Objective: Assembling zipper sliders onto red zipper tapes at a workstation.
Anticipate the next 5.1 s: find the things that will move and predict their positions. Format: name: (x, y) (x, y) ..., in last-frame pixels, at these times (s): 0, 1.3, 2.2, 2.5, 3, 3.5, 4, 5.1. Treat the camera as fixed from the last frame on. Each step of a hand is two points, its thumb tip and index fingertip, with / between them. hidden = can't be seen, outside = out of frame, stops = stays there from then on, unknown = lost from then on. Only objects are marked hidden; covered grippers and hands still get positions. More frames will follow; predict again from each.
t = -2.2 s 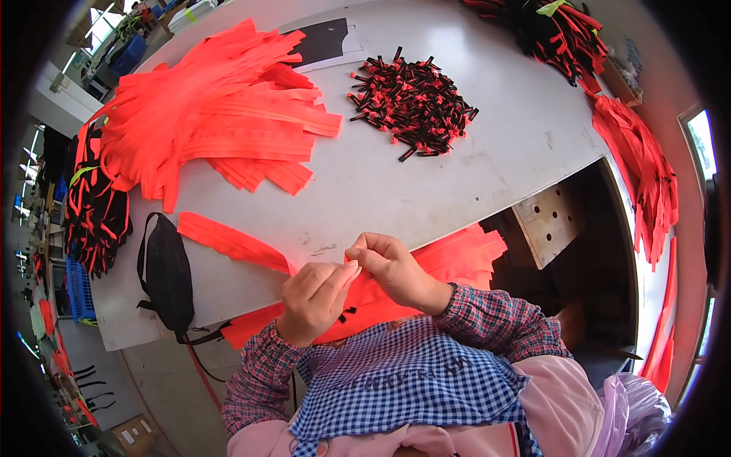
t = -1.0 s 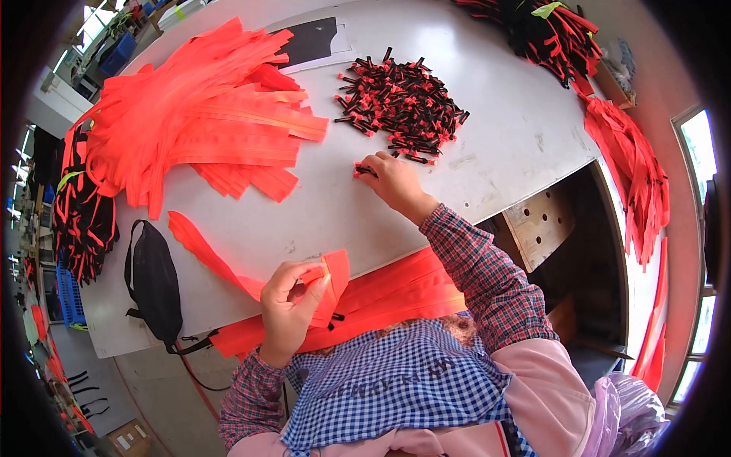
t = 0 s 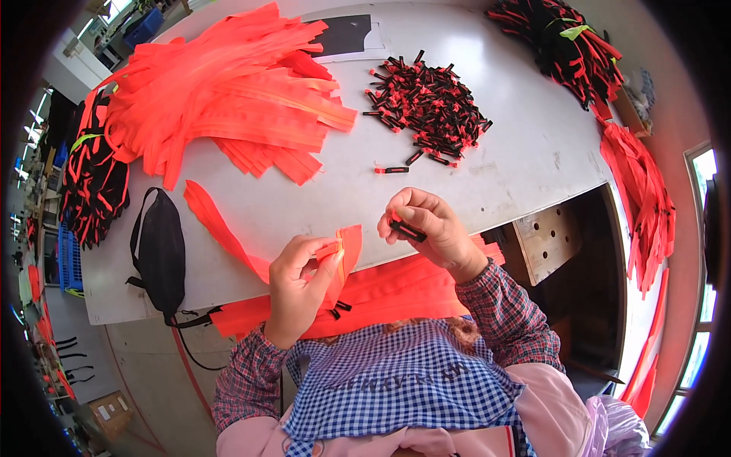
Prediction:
red zipper tape: (265, 272) (258, 285) (258, 280) (256, 277) (258, 281) (257, 282) (257, 306) (311, 231)
red zipper slider with black pull: (405, 230) (352, 262) (361, 286) (354, 273) (348, 290) (345, 289) hidden (427, 240)
left hand: (336, 256)/(334, 242) (338, 267)/(340, 239) (342, 280)/(348, 246) (338, 285)/(343, 268) (338, 289)/(347, 277) (340, 290)/(347, 276) (354, 286)/(358, 271) (241, 265)/(236, 246)
right hand: (404, 207)/(385, 210) (362, 260)/(350, 258) (358, 273)/(350, 267) (356, 289)/(347, 273) (354, 303)/(352, 279) (352, 301)/(351, 285) (363, 279)/(373, 266) unknown

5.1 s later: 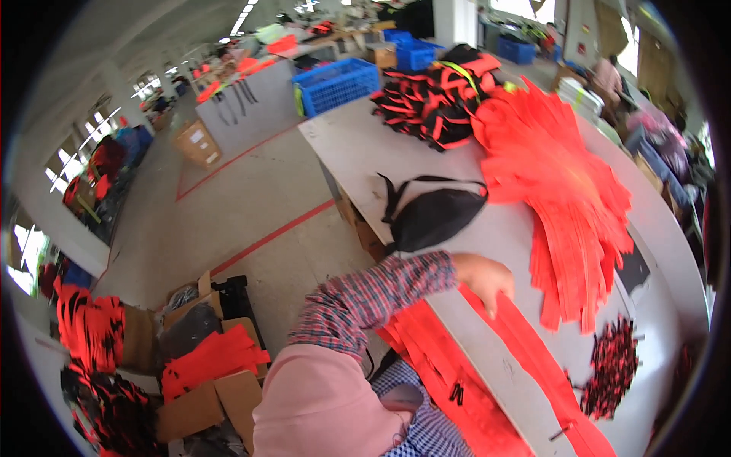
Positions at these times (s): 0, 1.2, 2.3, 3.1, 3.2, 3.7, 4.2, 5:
red zipper tape: (537, 360) (529, 399) (522, 421) (532, 427) (534, 425) (537, 424) (540, 424) (533, 424)
red zipper slider with black pull: (561, 432) (529, 435) (521, 449) (528, 448) (529, 448) (534, 447) hidden hidden
red zipper slider with black pull: (568, 380) (568, 380) (564, 373) (542, 396) (544, 395) (535, 382) (528, 393) (533, 393)
left hand: (490, 315)/(497, 303) (536, 354)/(550, 347) (526, 364)/(534, 360) (529, 391)/(545, 387) (531, 393)/(544, 388) (542, 368)/(554, 361) (538, 380)/(549, 377) (522, 388)/(533, 385)

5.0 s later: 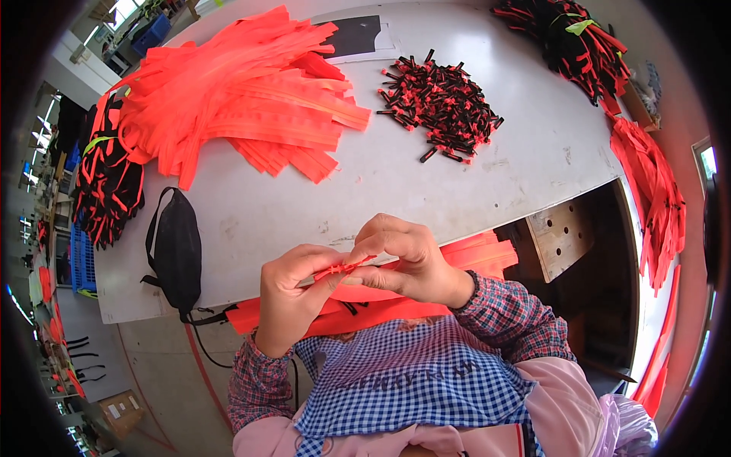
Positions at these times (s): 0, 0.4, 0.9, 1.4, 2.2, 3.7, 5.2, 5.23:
red zipper slider with black pull: (346, 268) (348, 278) (345, 278) (365, 283) (362, 271) hidden (314, 317) (314, 317)
left hand: (339, 273)/(341, 259) (349, 283)/(344, 272) (346, 279)/(350, 269) (350, 269)/(351, 260) (346, 259)/(346, 249) (207, 301)/(331, 327) (226, 116)/(223, 109) (226, 115)/(223, 110)
right hand: (353, 283)/(347, 262) (354, 291)/(351, 269) (356, 294)/(361, 276) (353, 279)/(361, 266) (341, 247)/(352, 247) (458, 208)/(460, 198) (408, 216)/(407, 212) (407, 219)/(406, 214)

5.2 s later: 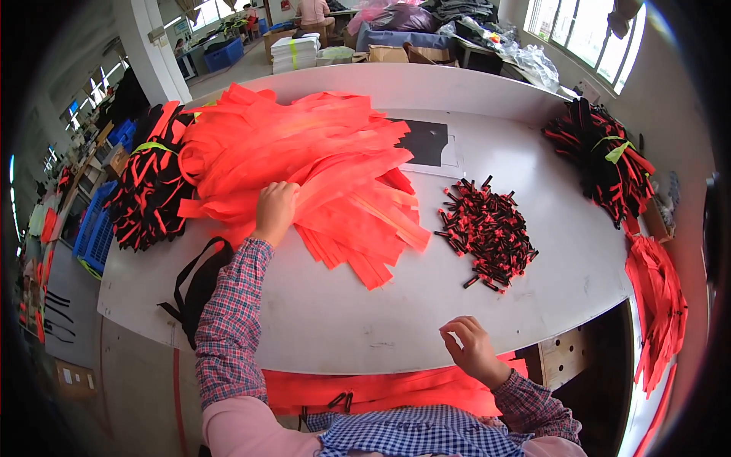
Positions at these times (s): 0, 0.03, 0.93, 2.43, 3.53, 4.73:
red zipper tape: (299, 192) (301, 190) (345, 270) (342, 398) (365, 413) (345, 400)
red zipper slider with black pull: hidden hidden hidden hidden (461, 294) (429, 361)
left hand: (299, 193)/(296, 185) (299, 193)/(297, 187) (302, 297)/(297, 295) (418, 369)/(424, 362) (408, 360)/(410, 348) (421, 369)/(425, 357)
right hand: (447, 336)/(447, 333) (445, 338)/(446, 335) (383, 340)/(375, 325) (426, 353)/(411, 357) (472, 293)/(474, 293) (435, 369)/(433, 354)

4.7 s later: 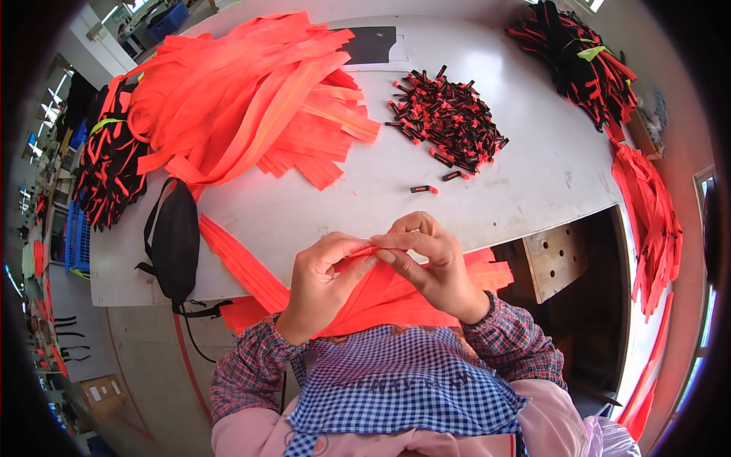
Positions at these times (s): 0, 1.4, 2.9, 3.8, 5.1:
red zipper tape: (286, 306) (325, 316) (321, 324) (334, 335) (338, 342)
red zipper slider with black pull: (375, 248) (384, 287) (385, 302) stops
left hand: (370, 261)/(372, 246) (367, 275)/(373, 250) (381, 284)/(383, 273) (369, 293)/(377, 288) (371, 277)/(375, 280)
right hand: (383, 258)/(378, 239) (381, 274)/(377, 258) (383, 294)/(391, 280) (375, 279)/(376, 281) (381, 276)/(380, 277)

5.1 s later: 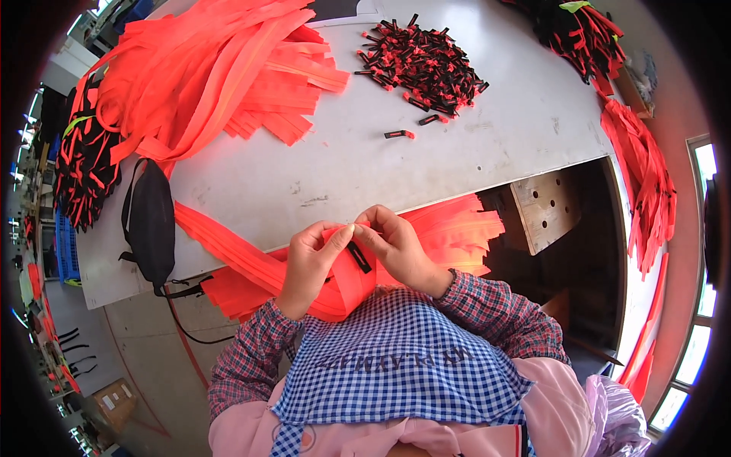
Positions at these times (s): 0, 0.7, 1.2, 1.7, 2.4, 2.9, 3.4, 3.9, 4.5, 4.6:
red zipper tape: (318, 304) (291, 289) (256, 294) (271, 288) (380, 200) (345, 247) (346, 263) (335, 265) (341, 258) (341, 253)
red zipper slider with black pull: (359, 256) (331, 231) (329, 232) (326, 236) (422, 209) (362, 262) (377, 267) hidden hidden hidden
left hand: (346, 229)/(352, 232) (315, 200)/(320, 185) (325, 184)/(331, 185) (330, 198)/(333, 189) (254, 259)/(242, 246) (248, 215)/(242, 183) (306, 229)/(306, 208) (305, 212)/(301, 202) (312, 212)/(309, 201) (307, 212)/(299, 194)
right hand: (358, 227)/(357, 229) (331, 193)/(326, 189) (329, 201)/(342, 205) (332, 183)/(333, 185) (600, 128)/(583, 127) (395, 209)/(398, 179) (320, 221)/(320, 214) (313, 200)/(311, 208) (312, 189)/(314, 205) (320, 184)/(319, 201)

